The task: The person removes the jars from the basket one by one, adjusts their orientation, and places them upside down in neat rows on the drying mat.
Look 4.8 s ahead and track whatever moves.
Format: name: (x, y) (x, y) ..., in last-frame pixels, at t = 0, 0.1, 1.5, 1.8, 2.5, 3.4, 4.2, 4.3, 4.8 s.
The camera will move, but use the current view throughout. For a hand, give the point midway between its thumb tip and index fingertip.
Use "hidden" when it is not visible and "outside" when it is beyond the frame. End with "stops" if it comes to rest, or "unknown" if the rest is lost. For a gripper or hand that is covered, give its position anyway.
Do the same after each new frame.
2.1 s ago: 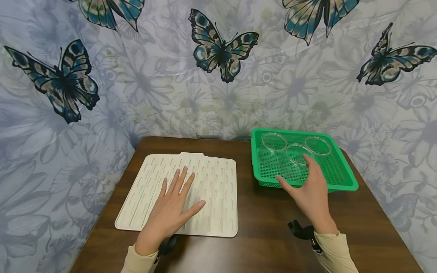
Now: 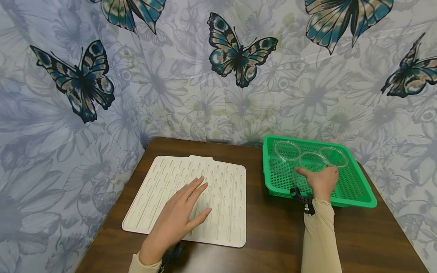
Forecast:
clear plastic jar: (309, 172) (310, 171) (271, 171) (261, 173) (256, 174) (249, 183) (247, 186) (248, 185) (250, 181)
left hand: (209, 198) (209, 197) (228, 176) (238, 175) (239, 176) (228, 180) (224, 182) (223, 181) (181, 187)
right hand: (315, 168) (315, 167) (260, 170) (246, 173) (239, 178) (268, 181) (265, 187) (265, 186) (268, 182)

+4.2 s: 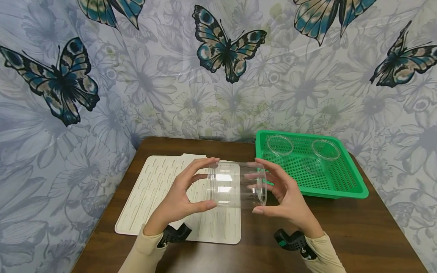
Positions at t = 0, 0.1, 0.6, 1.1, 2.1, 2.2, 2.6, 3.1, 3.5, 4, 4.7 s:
clear plastic jar: (238, 184) (238, 183) (241, 179) (235, 178) (188, 161) (184, 161) (167, 164) (154, 162) stops
left hand: (214, 181) (213, 180) (173, 188) (147, 213) stops
right hand: (256, 184) (256, 183) (259, 179) (253, 179) (188, 157) (182, 157) (161, 159) (148, 156) (147, 156) (145, 156) (153, 151)

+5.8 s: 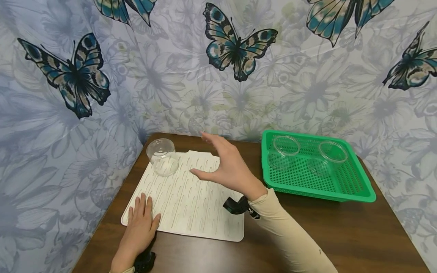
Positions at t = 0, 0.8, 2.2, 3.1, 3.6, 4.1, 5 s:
clear plastic jar: (283, 153) hidden (282, 152) (282, 152) (285, 147) (290, 142) (284, 145)
right hand: (195, 152) (273, 124) (289, 146) (287, 148) (293, 140) (296, 132) (288, 136)

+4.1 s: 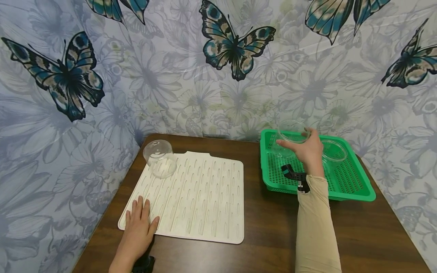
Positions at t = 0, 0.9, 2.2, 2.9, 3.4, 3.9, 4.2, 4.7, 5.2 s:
clear plastic jar: (289, 142) (284, 145) (242, 157) (240, 159) (236, 163) (235, 170) (236, 172) (234, 172) (237, 170)
right hand: (295, 132) (287, 136) (231, 160) (223, 161) (229, 170) (256, 169) (254, 171) (253, 173) (257, 171)

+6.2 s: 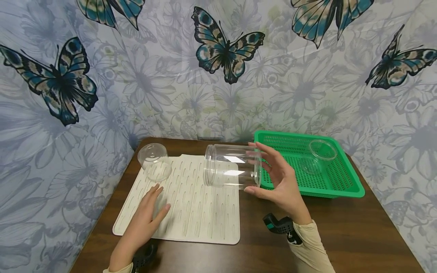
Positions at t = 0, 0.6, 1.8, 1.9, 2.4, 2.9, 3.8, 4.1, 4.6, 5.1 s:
clear plastic jar: (233, 166) (231, 165) (209, 160) (205, 159) (193, 163) (188, 164) stops
left hand: (165, 197) (156, 208) stops
right hand: (252, 166) (250, 167) (206, 157) (201, 156) (187, 158) (179, 160) (176, 159) (176, 158) (183, 156) (197, 152)

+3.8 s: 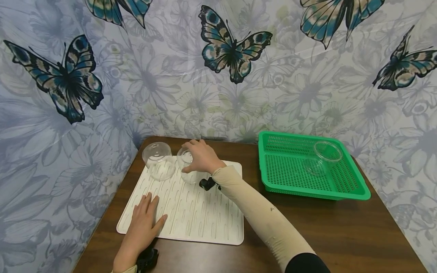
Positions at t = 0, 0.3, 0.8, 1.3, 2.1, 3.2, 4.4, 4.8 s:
right hand: (181, 159) (180, 157) (188, 156) (202, 152) (254, 128) (328, 135) (336, 154) (332, 156)

